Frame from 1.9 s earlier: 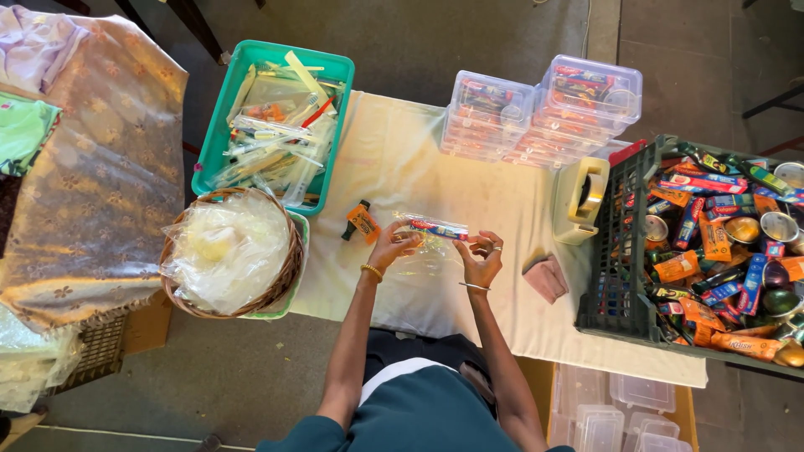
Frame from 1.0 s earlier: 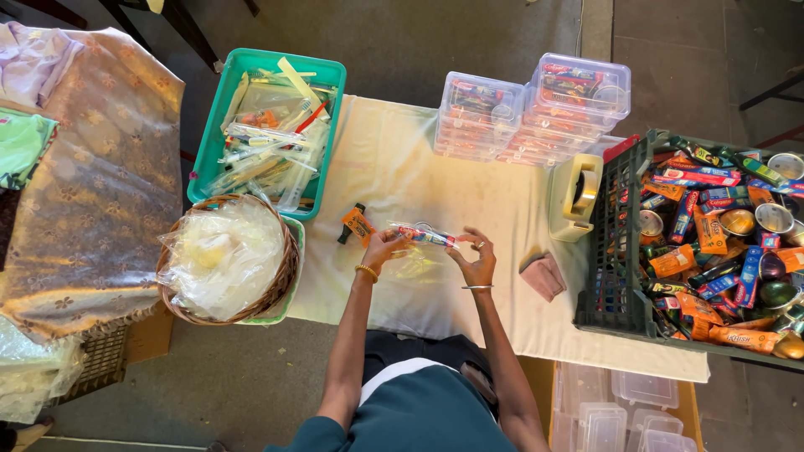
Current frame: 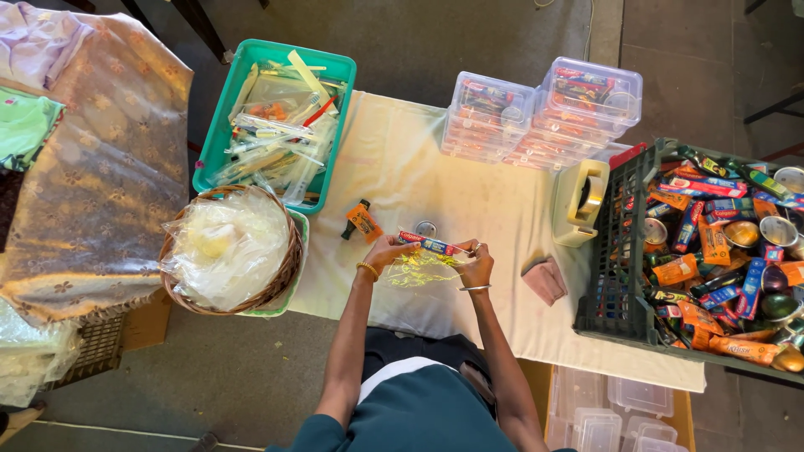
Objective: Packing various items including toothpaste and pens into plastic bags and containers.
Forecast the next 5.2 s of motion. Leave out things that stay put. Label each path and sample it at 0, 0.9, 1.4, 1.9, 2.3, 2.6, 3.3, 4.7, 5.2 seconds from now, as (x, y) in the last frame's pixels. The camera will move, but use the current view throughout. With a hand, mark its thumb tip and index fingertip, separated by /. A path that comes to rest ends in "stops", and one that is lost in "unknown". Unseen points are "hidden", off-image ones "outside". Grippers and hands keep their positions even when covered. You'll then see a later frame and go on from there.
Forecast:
clear plastic bag: (422, 261) (332, 205) (348, 207) (415, 221) (414, 225) (415, 232) (434, 240) (390, 226) (410, 227)
red and blue toothpaste tube: (428, 244) (326, 197) (338, 204) (405, 212) (403, 211) (406, 212) (425, 220) (372, 209) (398, 212)
dark green tube: (356, 220) (371, 233) (380, 240) (474, 210) (481, 208) (466, 218) (444, 230) (376, 219) (401, 224)
orange tube: (364, 222) (364, 222) (364, 222) (364, 222) (364, 222) (364, 222) (364, 222) hidden (483, 208)
left hand: (417, 245)/(416, 246) (314, 216)/(318, 207) (333, 216)/(342, 213) (394, 218)/(393, 217) (391, 217)/(391, 216) (393, 217)/(395, 216) (416, 230)/(415, 224) (373, 228)/(371, 218) (397, 232)/(392, 223)
right hand: (443, 255)/(455, 246) (345, 247)/(339, 233) (398, 239)/(397, 229) (494, 221)/(503, 211) (501, 220)/(509, 211) (490, 225)/(495, 214) (470, 232)/(473, 220) (387, 244)/(395, 227) (493, 213)/(504, 214)

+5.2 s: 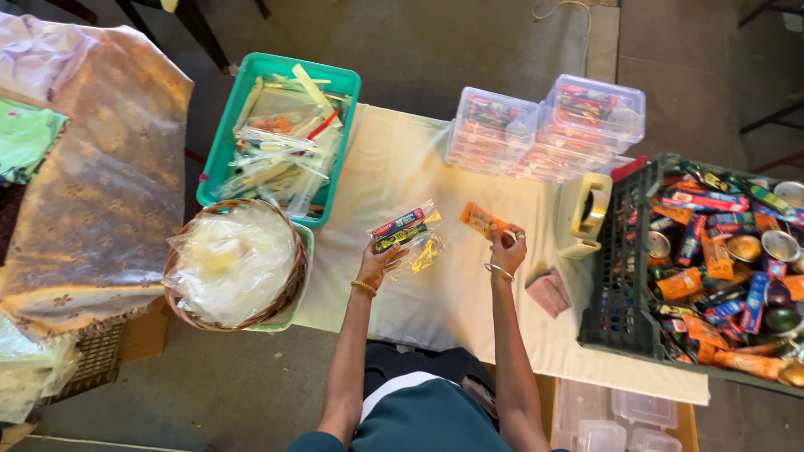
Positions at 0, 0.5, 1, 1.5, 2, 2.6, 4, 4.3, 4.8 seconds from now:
clear plastic bag: (410, 239) (415, 239) (419, 244) (417, 244) (420, 245) (426, 246) (437, 256) stops
red and blue toothpaste tube: (398, 223) (405, 224) (407, 228) (405, 226) (411, 227) (420, 230) (459, 251) stops
dark green tube: (401, 236) (407, 236) (408, 241) (407, 239) (411, 240) (421, 241) (443, 255) stops
orange tube: (485, 222) (475, 229) (489, 225) (466, 229) (435, 255) (430, 260) stops
left hand: (397, 244)/(392, 234) (403, 245)/(396, 235) (405, 250)/(398, 238) (404, 247)/(397, 238) (406, 247)/(403, 239) (416, 255)/(411, 237) (411, 251)/(422, 233) (424, 253)/(426, 247) (420, 252)/(424, 245)
right hand: (493, 225)/(504, 226) (487, 223)/(491, 224) (507, 219)/(506, 222) (488, 222)/(488, 224) (453, 243)/(456, 239) (456, 250)/(454, 248) (445, 263)/(447, 250) (445, 265)/(447, 253) (458, 260)/(457, 251)

